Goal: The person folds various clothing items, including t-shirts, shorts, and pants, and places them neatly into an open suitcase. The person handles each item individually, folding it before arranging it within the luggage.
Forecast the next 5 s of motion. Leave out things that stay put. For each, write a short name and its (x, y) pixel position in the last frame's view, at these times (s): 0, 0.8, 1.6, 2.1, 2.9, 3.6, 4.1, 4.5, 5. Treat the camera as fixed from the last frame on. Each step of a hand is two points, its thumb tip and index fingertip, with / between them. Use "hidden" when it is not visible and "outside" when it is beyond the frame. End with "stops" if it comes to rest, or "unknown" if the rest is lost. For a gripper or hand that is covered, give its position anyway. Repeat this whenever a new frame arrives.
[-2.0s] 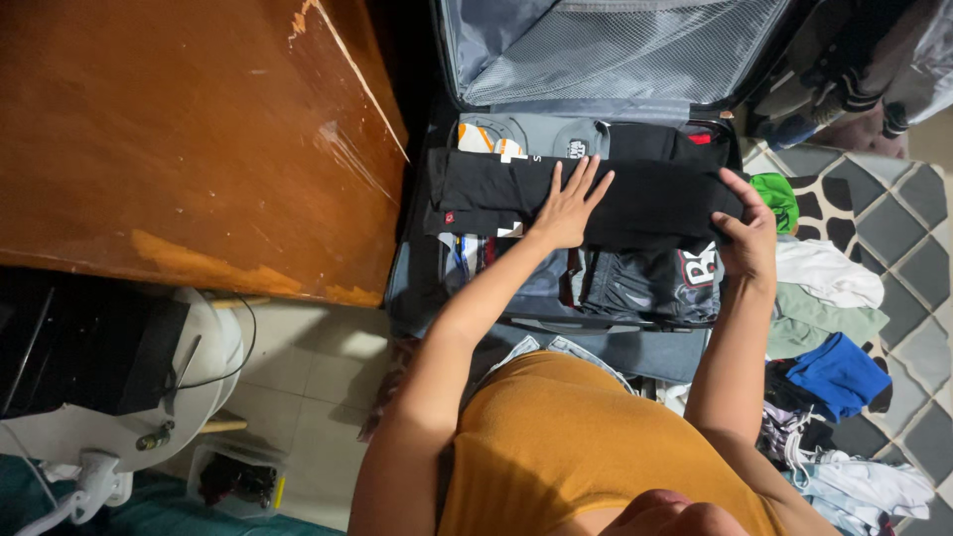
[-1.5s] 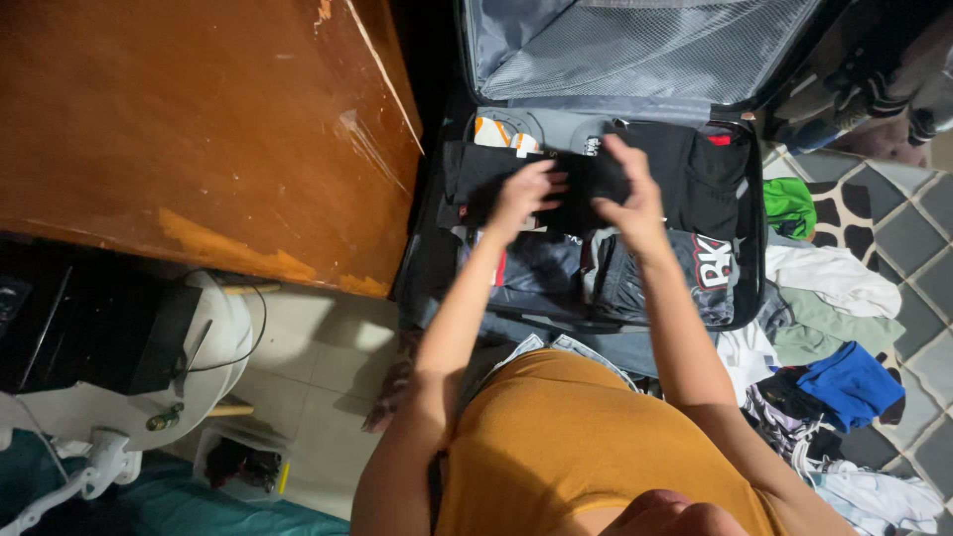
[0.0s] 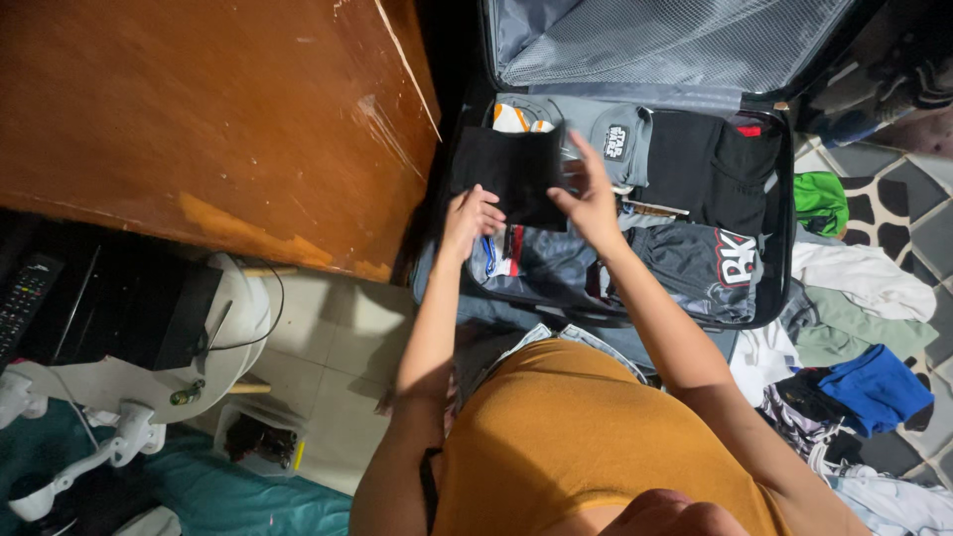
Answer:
black Tribal Streetwear t-shirt: (509, 179) (538, 220) (549, 248) (544, 247) (548, 243) (559, 240) stops
left hand: (479, 188)/(494, 198) (480, 223)/(472, 191) (503, 239)/(496, 217) (515, 254)/(512, 211) (534, 247)/(530, 205) (615, 140)/(617, 105) (623, 149)/(617, 112) (602, 171)/(597, 121) (558, 236)/(544, 189)
right hand: (551, 198)/(568, 143) (619, 225)/(612, 219) (603, 263)/(595, 232) (561, 295)/(570, 215) (549, 270)/(558, 220) (629, 212)/(633, 184) (627, 204)/(654, 163) (722, 202)/(728, 181) (866, 283)/(872, 276)

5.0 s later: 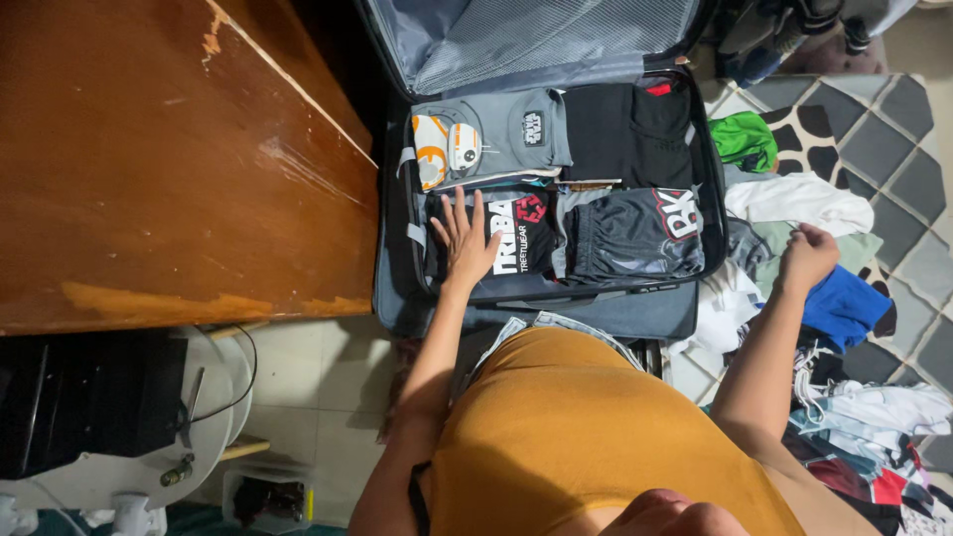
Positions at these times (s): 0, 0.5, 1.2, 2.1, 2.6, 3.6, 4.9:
black Tribal Streetwear t-shirt: (499, 235) (499, 235) (501, 241) (493, 248) (522, 197) (610, 230) (617, 241)
gray shorts with red, white and blue stripes: hidden hidden hidden hidden (460, 260) (460, 260) (480, 238)
left hand: (501, 234)/(476, 192) (499, 258)/(495, 227) (494, 261)/(481, 227) (500, 235)/(505, 199) (519, 173)/(519, 162) (579, 260)/(577, 257) (501, 246)/(497, 238)
right hand: (799, 219)/(803, 211) (562, 214)/(559, 212) (534, 226)/(547, 191) (506, 219)/(509, 207) (574, 217)/(554, 192) (633, 259)/(628, 253) (555, 230)/(559, 211)

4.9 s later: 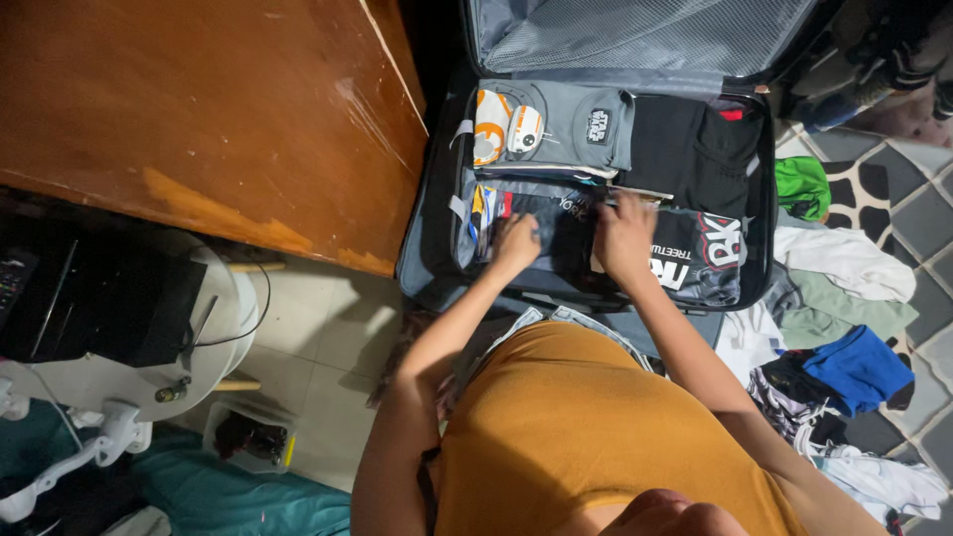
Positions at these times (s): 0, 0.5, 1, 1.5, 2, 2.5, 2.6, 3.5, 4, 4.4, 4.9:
black Tribal Streetwear t-shirt: (655, 250) (644, 245) (644, 245) (644, 245) (644, 245) (644, 245) (644, 245) (643, 247) (551, 224) (507, 227) (501, 227)
gray shorts with red, white and blue stripes: (530, 222) (522, 226) (519, 222) (520, 235) (505, 224) (490, 230) (490, 228) (493, 246) (493, 246) hidden hidden
left hand: (534, 235)/(532, 226) (508, 253)/(510, 225) (521, 244)/(504, 205) (526, 222)/(513, 191) (501, 200)/(480, 192) (517, 253)/(506, 209) (521, 257)/(516, 214) (571, 222)/(566, 201) (545, 215)/(544, 180) (495, 224)/(480, 186) (506, 242)/(499, 203)
right hand: (595, 228)/(602, 209) (533, 251)/(522, 211) (545, 221)/(528, 188) (549, 197)/(535, 196) (530, 202)/(535, 181) (510, 219)/(518, 184) (522, 224)/(530, 188) (666, 258)/(682, 251) (580, 202)/(585, 171) (509, 228)/(511, 203) (514, 219)/(531, 218)

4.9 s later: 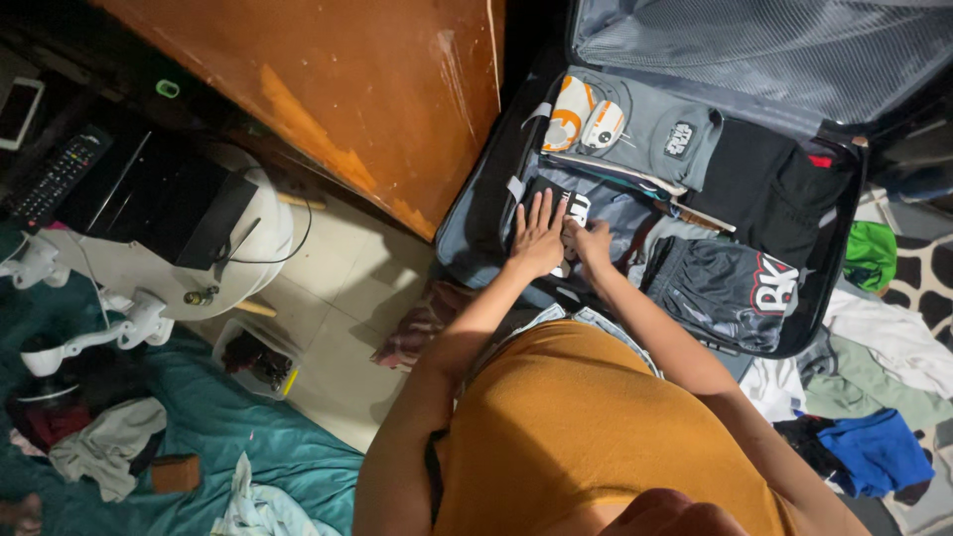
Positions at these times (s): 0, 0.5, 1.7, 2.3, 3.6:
black Tribal Streetwear t-shirt: (554, 223) (555, 225) (557, 223) (571, 224) (587, 206)
left hand: (557, 239)/(560, 199) (562, 241)/(561, 203) (559, 228)/(558, 196) (570, 233)/(556, 194) (579, 202)/(559, 173)
right hand: (569, 219)/(585, 223) (563, 224)/(562, 222) (553, 221)/(554, 192) (613, 228)/(613, 214) (604, 204)/(624, 195)

